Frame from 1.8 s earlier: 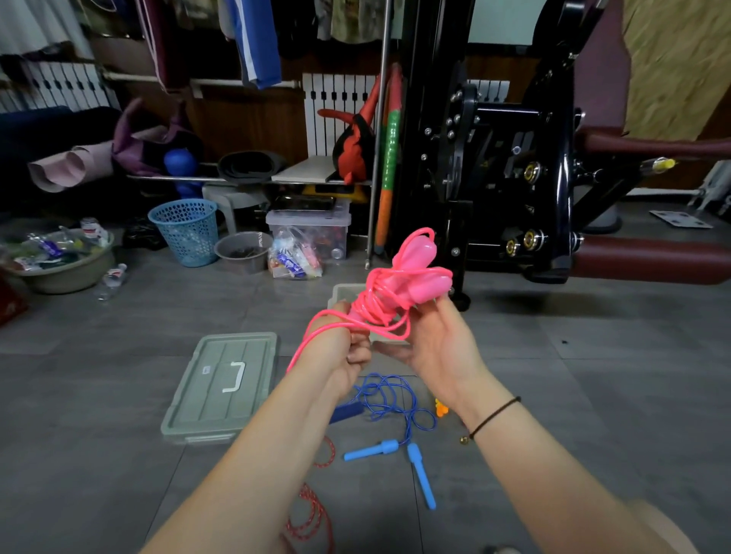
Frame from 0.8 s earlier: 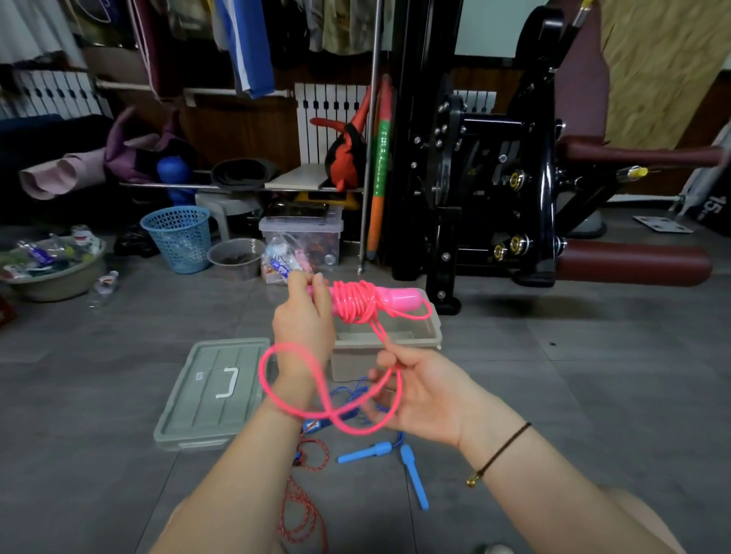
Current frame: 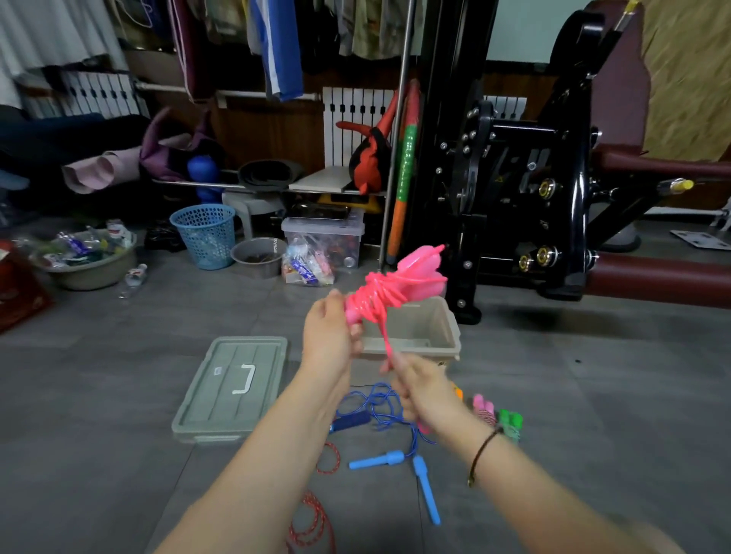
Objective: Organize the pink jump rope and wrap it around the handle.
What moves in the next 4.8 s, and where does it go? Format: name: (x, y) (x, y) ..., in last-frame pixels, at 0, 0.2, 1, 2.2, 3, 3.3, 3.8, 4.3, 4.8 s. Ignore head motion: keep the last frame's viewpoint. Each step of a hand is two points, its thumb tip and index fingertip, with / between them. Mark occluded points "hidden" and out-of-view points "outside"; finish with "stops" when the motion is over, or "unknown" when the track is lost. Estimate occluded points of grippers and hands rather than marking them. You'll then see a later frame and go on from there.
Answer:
bright pink jump rope: (388, 291) (359, 314) (423, 356) (411, 333) (404, 317) (397, 320) (433, 358) (435, 355) (427, 335)
left hand: (336, 290)/(348, 309) (311, 293)/(315, 309) (403, 292)/(403, 296) (402, 278)/(408, 270) (386, 266)/(381, 258) (373, 266)/(373, 258) (415, 315)/(416, 318) (400, 314)/(402, 326) (377, 297)/(384, 319)
right hand: (390, 354)/(381, 376) (363, 396)/(358, 399) (426, 303)/(413, 316) (420, 295)/(420, 300) (393, 270)/(373, 291) (443, 317)/(391, 338) (480, 345)/(456, 368) (491, 324)/(471, 328) (475, 304)/(458, 311)

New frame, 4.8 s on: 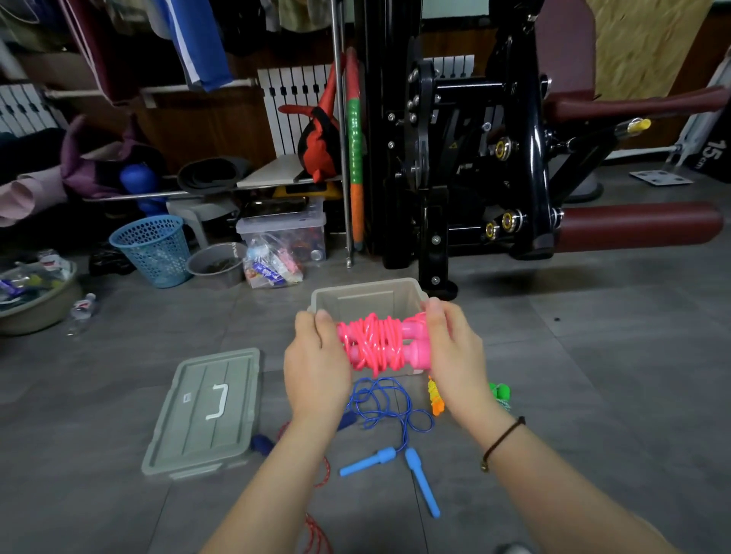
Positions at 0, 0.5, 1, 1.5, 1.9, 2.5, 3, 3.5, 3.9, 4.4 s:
bright pink jump rope: (380, 345) (373, 351) (383, 349) (384, 351) (370, 346) (395, 337) (399, 346) (391, 352) (385, 357) (372, 349)
left hand: (316, 309)/(327, 335) (320, 335)/(344, 337) (340, 293)/(388, 325) (333, 301)/(374, 341) (317, 300)/(357, 337) (353, 308)/(345, 344) (352, 347)/(355, 362) (342, 351)/(347, 367) (333, 352)/(354, 382) (316, 317)/(331, 365)
right hand: (428, 301)/(414, 309) (434, 308)/(408, 298) (439, 306)/(410, 313) (435, 300)/(417, 326) (425, 289)/(408, 310) (470, 294)/(453, 316) (460, 278)/(453, 296) (434, 284)/(450, 317) (428, 293)/(446, 323) (421, 297)/(431, 323)

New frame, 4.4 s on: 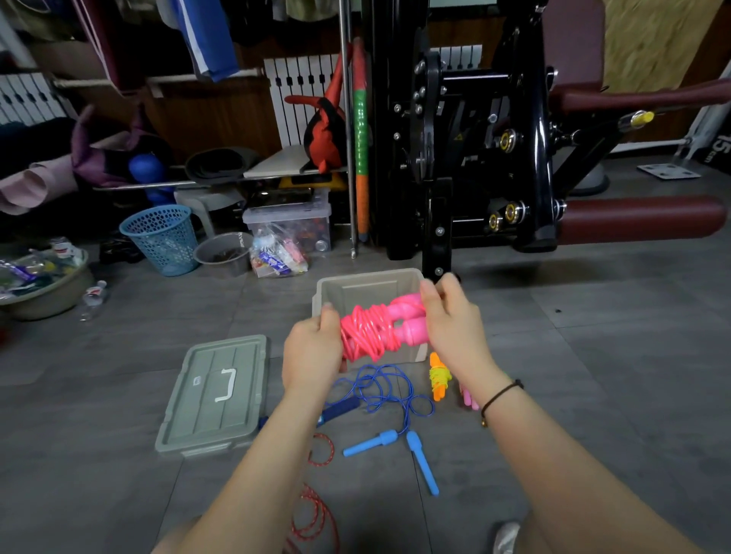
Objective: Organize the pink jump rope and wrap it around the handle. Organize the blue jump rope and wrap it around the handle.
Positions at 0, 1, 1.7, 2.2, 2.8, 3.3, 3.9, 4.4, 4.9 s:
bright pink jump rope: (377, 330) (430, 331) (496, 373) (469, 425) (445, 437) (462, 431) stops
blue jump rope with light blue handles: (397, 424) (397, 424) (397, 424) (397, 424) (397, 424) (395, 423) (384, 445) (392, 437) (374, 343)
left hand: (325, 299)/(338, 345) (418, 347)/(421, 355) (419, 346)/(404, 318) (328, 391)/(331, 374) (405, 444)/(403, 423) (396, 443)/(394, 429) (389, 459)/(388, 453) (398, 443)/(397, 443) (386, 343)/(387, 339)
right hand: (425, 281)/(434, 306) (492, 260)/(462, 271) (494, 392)/(497, 378) (471, 443)/(470, 434) (449, 454)/(450, 460) (437, 454)/(436, 451) (392, 463)/(384, 457) (391, 461)/(386, 453) (401, 323)/(387, 335)

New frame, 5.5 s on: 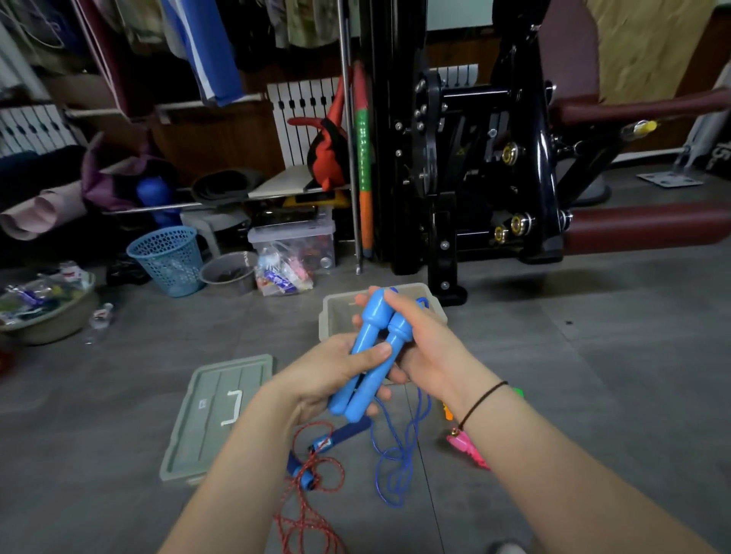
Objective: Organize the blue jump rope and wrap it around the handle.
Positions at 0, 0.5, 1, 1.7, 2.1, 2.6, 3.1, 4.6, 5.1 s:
blue jump rope with light blue handles: (372, 348) (388, 324) (377, 313) (413, 388) (367, 285) (404, 367) (344, 284) (355, 333) (312, 325)
left hand: (395, 346)/(401, 353) (392, 347)/(402, 354) (379, 335)/(386, 341) (390, 406)/(386, 410) (366, 308)/(373, 313) (386, 382)/(374, 380) (351, 305)/(353, 321) (315, 321)/(321, 328) (288, 323)/(279, 319)
right hand: (382, 293)/(364, 296) (411, 265)/(382, 291) (375, 333)/(367, 330) (393, 334)/(435, 351) (392, 313)/(387, 336) (397, 311)/(411, 336) (383, 319)/(382, 344) (394, 338)/(401, 362) (365, 361)/(346, 369)

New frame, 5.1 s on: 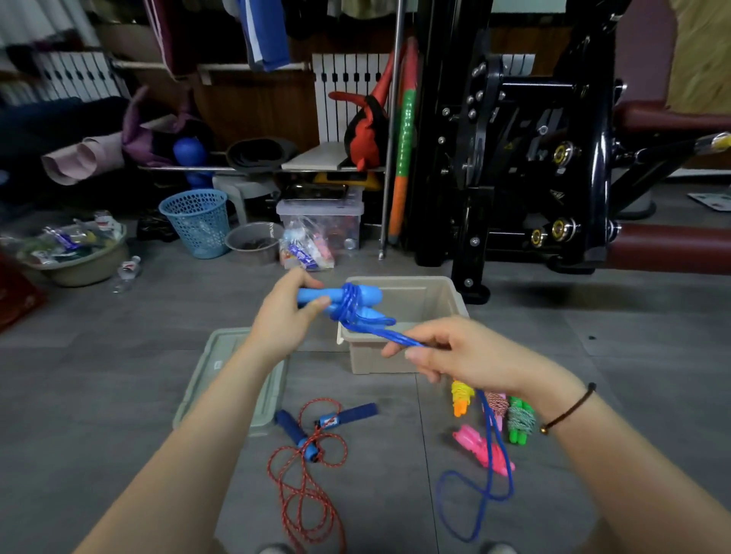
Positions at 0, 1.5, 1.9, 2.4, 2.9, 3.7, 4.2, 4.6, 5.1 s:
blue jump rope with light blue handles: (347, 305) (423, 350) (365, 257) (386, 330) (392, 333) (434, 374) (373, 287) (367, 330) (397, 377)
left hand: (323, 299)/(315, 294) (391, 331)/(377, 327) (324, 273)/(319, 279) (362, 318)/(350, 320) (348, 337)/(341, 324) (392, 353)/(379, 352) (332, 294)/(330, 299) (376, 324)/(366, 314) (390, 305)/(398, 284)
right hand: (403, 349)/(383, 354) (455, 242)/(461, 267) (423, 328)/(412, 355) (394, 324)/(416, 332) (442, 288)/(439, 303) (424, 277)/(437, 277) (388, 344)/(374, 355) (377, 369)/(391, 361) (390, 292)/(386, 298)

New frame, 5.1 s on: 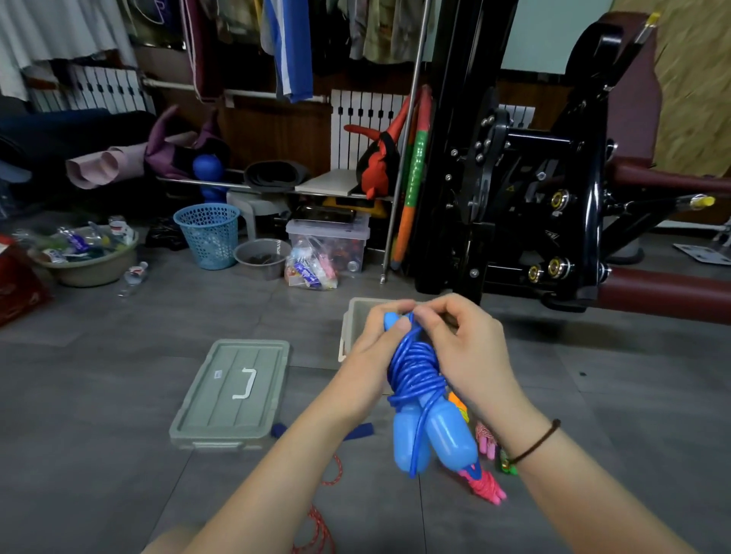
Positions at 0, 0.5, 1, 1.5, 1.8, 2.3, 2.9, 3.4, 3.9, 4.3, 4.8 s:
blue jump rope with light blue handles: (418, 383) (410, 393) (428, 362) (413, 369) (397, 367) (408, 369) (398, 324) (385, 319) (443, 352) (447, 356) (466, 316)
left hand: (418, 319)/(422, 302) (413, 319)/(410, 312) (431, 294)/(432, 294) (421, 288)/(412, 308) (398, 290)/(388, 305) (412, 286)/(390, 306) (385, 270)/(380, 243) (329, 252)/(354, 268) (399, 303)/(418, 311) (393, 341)/(408, 357) (440, 339)/(442, 334)
right hand: (415, 309)/(411, 314) (422, 301)/(421, 308) (432, 308)/(436, 283) (427, 296)/(423, 280) (394, 336)/(400, 298) (411, 283)/(385, 301) (410, 297)/(391, 276) (459, 314)/(418, 330) (505, 320)/(475, 352) (513, 305)/(520, 346) (502, 307)/(474, 315)

